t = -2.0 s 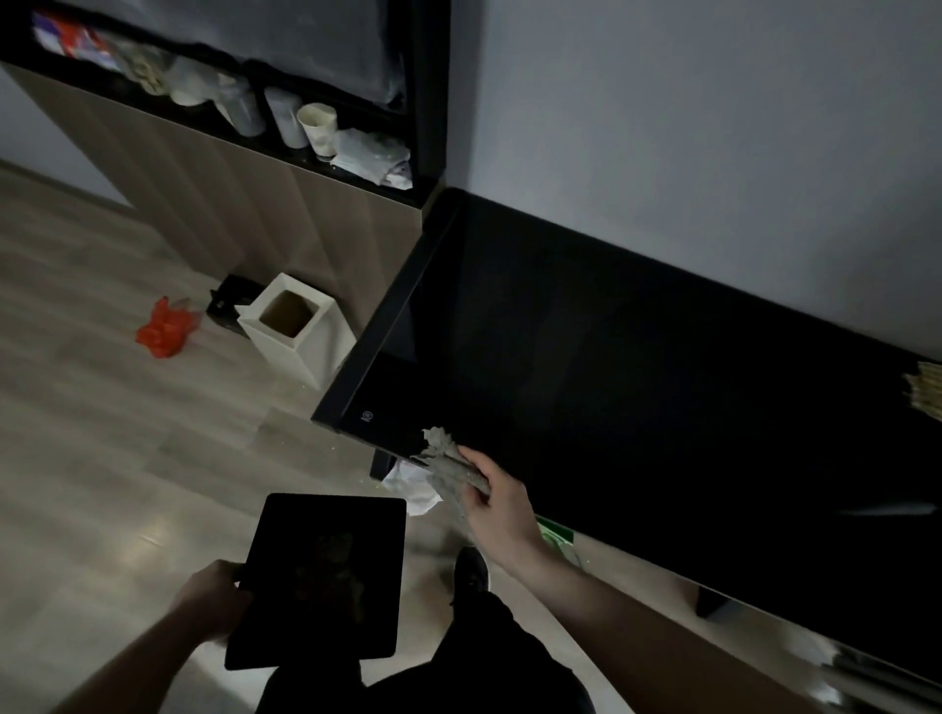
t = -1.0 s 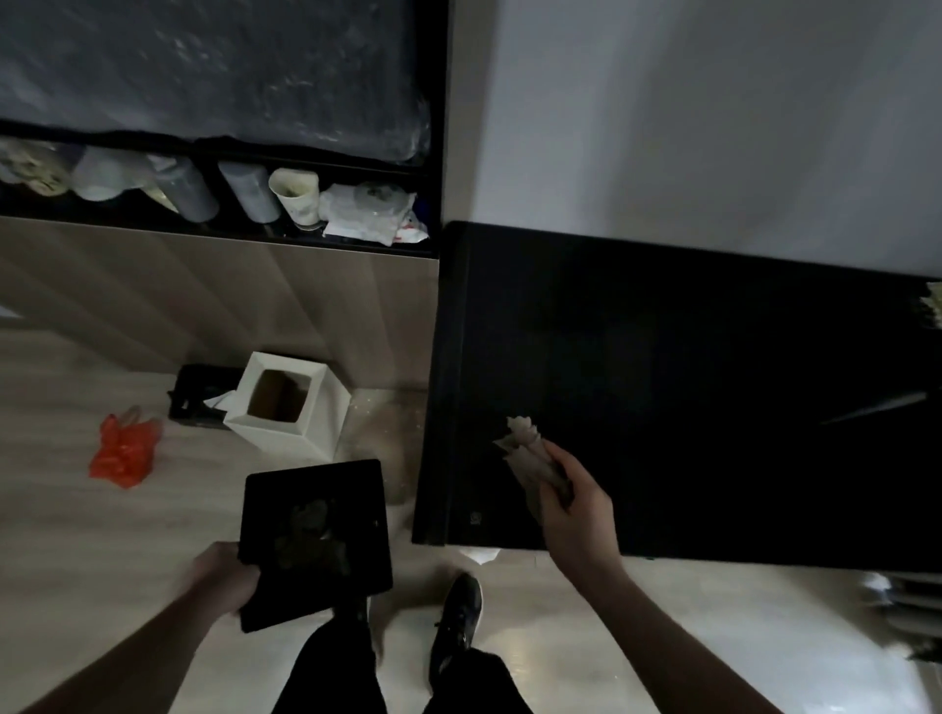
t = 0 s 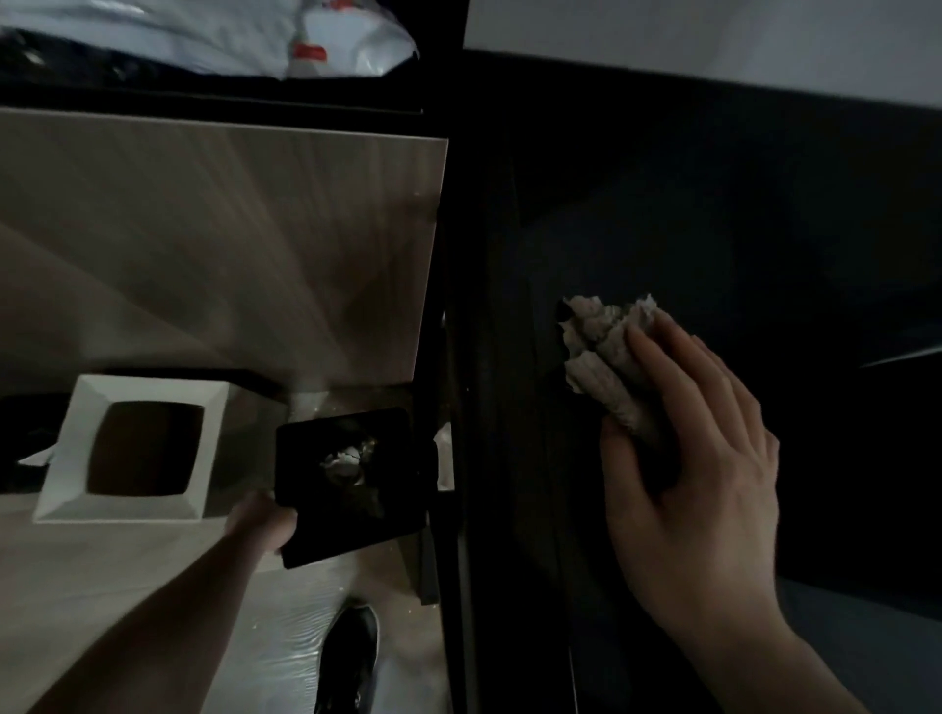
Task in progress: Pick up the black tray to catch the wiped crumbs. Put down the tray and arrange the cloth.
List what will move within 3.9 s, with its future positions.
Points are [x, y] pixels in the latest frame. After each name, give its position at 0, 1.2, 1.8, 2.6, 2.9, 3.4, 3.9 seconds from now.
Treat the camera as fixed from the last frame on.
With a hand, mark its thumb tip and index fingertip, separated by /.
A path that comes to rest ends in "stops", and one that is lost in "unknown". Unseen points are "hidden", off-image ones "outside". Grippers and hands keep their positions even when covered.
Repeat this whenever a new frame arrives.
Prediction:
black square tray: [350, 484] [282, 456] [282, 456] hidden hidden hidden hidden
gray cloth: [611, 358] outside hidden hidden hidden outside outside
left hand: [279, 520]/[283, 522] outside/[488, 627] unknown
right hand: [612, 429]/[641, 326] outside unknown

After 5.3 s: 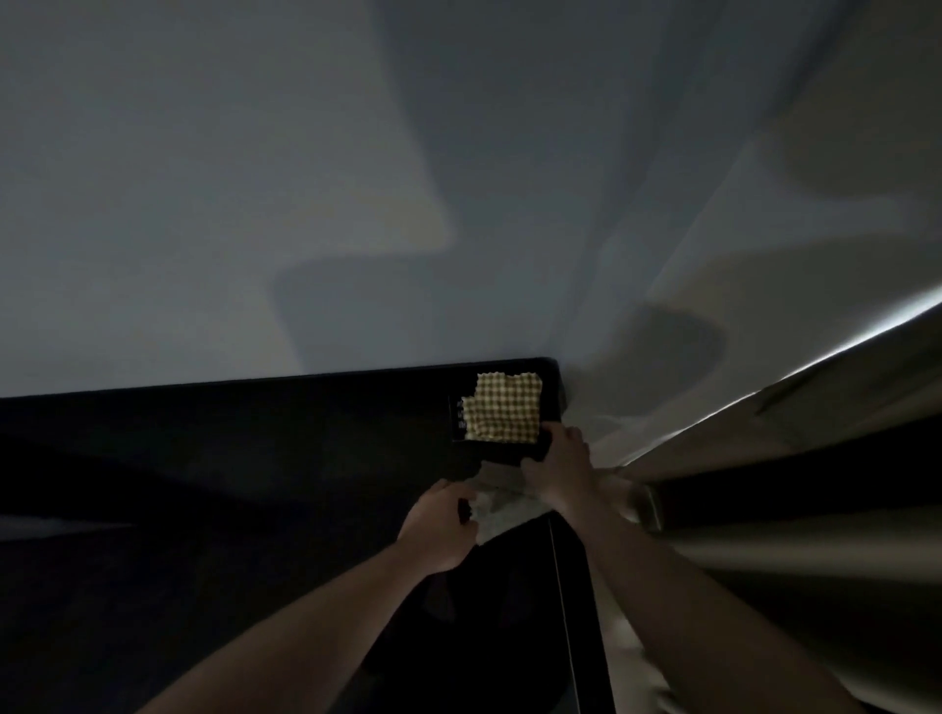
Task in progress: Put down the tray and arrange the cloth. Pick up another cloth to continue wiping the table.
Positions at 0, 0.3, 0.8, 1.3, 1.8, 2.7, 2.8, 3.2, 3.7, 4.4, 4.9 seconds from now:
yellow checkered cloth: [502, 408] [497, 402] [329, 527] outside [8, 683] outside outside outside outside outside outside
left hand: [472, 512]/[475, 491] [388, 543]/[397, 524] outside/[151, 681] outside outside outside outside outside outside outside outside
right hand: [525, 464]/[542, 430] [470, 432]/[483, 388] [341, 552]/[333, 525] outside outside outside outside outside outside outside outside

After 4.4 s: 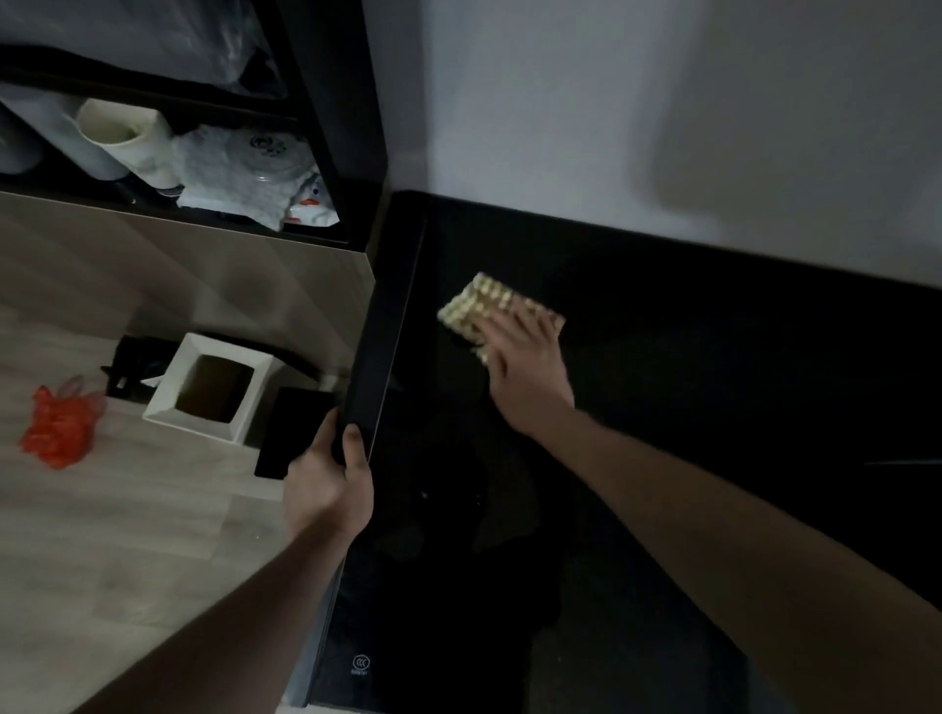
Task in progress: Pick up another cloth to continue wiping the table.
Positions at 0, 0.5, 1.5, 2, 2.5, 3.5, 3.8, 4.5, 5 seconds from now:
yellow checkered cloth: [493, 314] [413, 640] [437, 713] [541, 294] [506, 344] [601, 326] [577, 513] [621, 452] outside
left hand: [347, 423]/[341, 405] [350, 425]/[336, 408] [352, 426]/[347, 411] [351, 424]/[346, 407] [353, 427]/[349, 408] [352, 428]/[358, 422] [353, 429]/[346, 417] stops
right hand: [497, 357]/[478, 320] [467, 637]/[422, 624] outside [560, 321]/[539, 288] [503, 380]/[504, 332] [600, 370]/[589, 318] [556, 575]/[565, 495] [599, 475]/[629, 428] outside/[578, 701]

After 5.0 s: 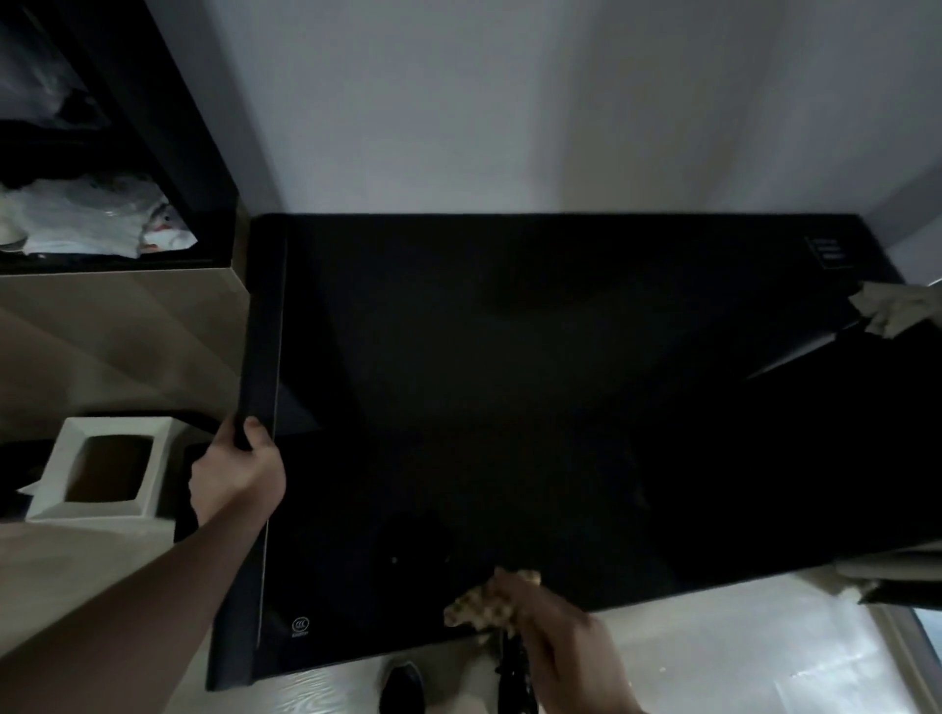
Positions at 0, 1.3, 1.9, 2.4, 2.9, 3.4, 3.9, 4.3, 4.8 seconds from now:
yellow checkered cloth: [487, 604] [544, 311] [548, 406] [549, 316] [629, 550] [600, 273] [674, 446] [701, 338] [643, 235]
left hand: [252, 420]/[248, 420] [250, 421]/[247, 426] [339, 444]/[286, 421] [339, 443]/[285, 418] [342, 446]/[287, 420] [340, 444]/[287, 422] [402, 440]/[363, 406] [593, 381]/[559, 348] [593, 382]/[558, 347]
right hand: [518, 612]/[490, 571] [555, 342]/[541, 309] [596, 426]/[559, 391] [554, 347]/[543, 317] [653, 564]/[623, 543] [616, 287]/[602, 277] [692, 470]/[659, 422] [723, 340]/[708, 324] [646, 255]/[634, 231]

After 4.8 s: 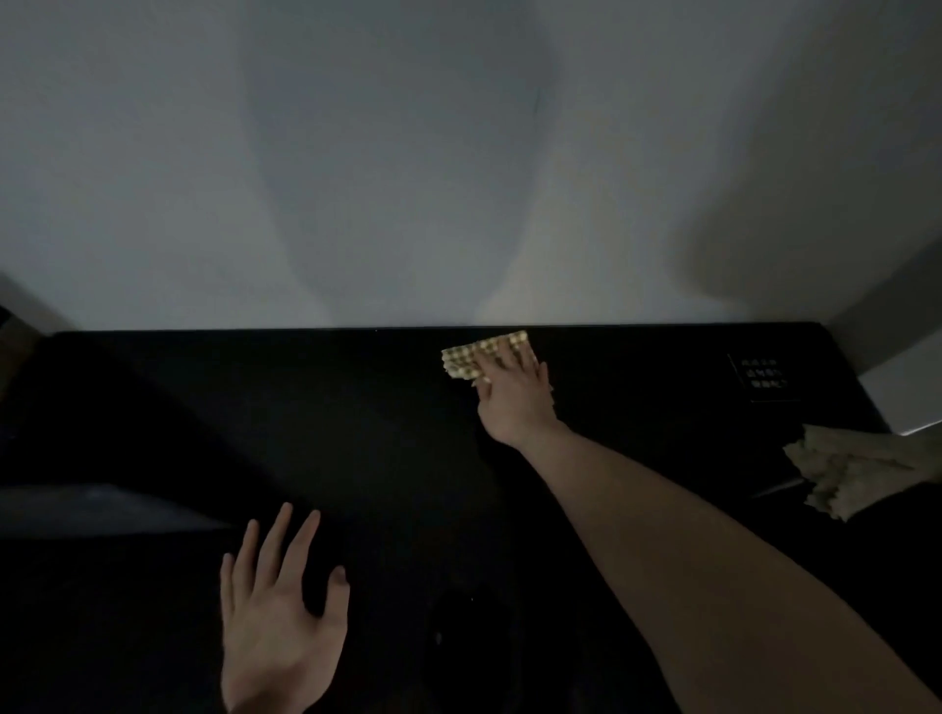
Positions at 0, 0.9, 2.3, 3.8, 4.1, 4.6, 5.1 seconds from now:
yellow checkered cloth: [486, 355] [448, 385] [467, 596] [564, 544] [589, 703] [593, 387] outside
right hand: [485, 381]/[480, 349] [426, 409]/[441, 378] [453, 629]/[464, 552] [569, 578]/[538, 517] outside/[551, 659] [590, 412]/[580, 373] outside

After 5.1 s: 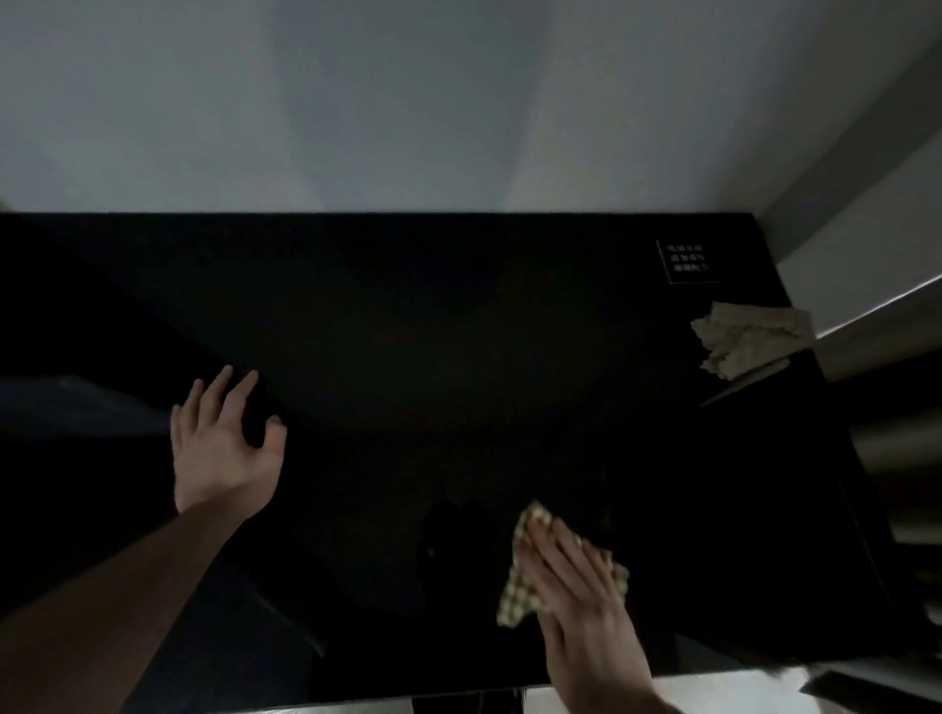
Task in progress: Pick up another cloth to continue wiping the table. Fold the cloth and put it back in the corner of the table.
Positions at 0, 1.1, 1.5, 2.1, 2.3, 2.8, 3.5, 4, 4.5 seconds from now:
yellow checkered cloth: [545, 567] [715, 566] [776, 419] [708, 583] [658, 374] [696, 235] [749, 553] [779, 580] outside
left hand: [275, 421]/[250, 377] [577, 485]/[537, 404] [581, 493]/[537, 406] [576, 491]/[533, 414] [573, 482]/[534, 409] [560, 477]/[533, 412] [552, 477]/[534, 410] [717, 549]/[703, 487] [902, 422]/[834, 352]
right hand: [544, 605]/[517, 540] [713, 600]/[697, 530] [800, 460]/[789, 400] [706, 614]/[674, 542] [681, 401]/[666, 343] [673, 254]/[680, 220] [735, 610]/[711, 536] [830, 597]/[828, 571] outside

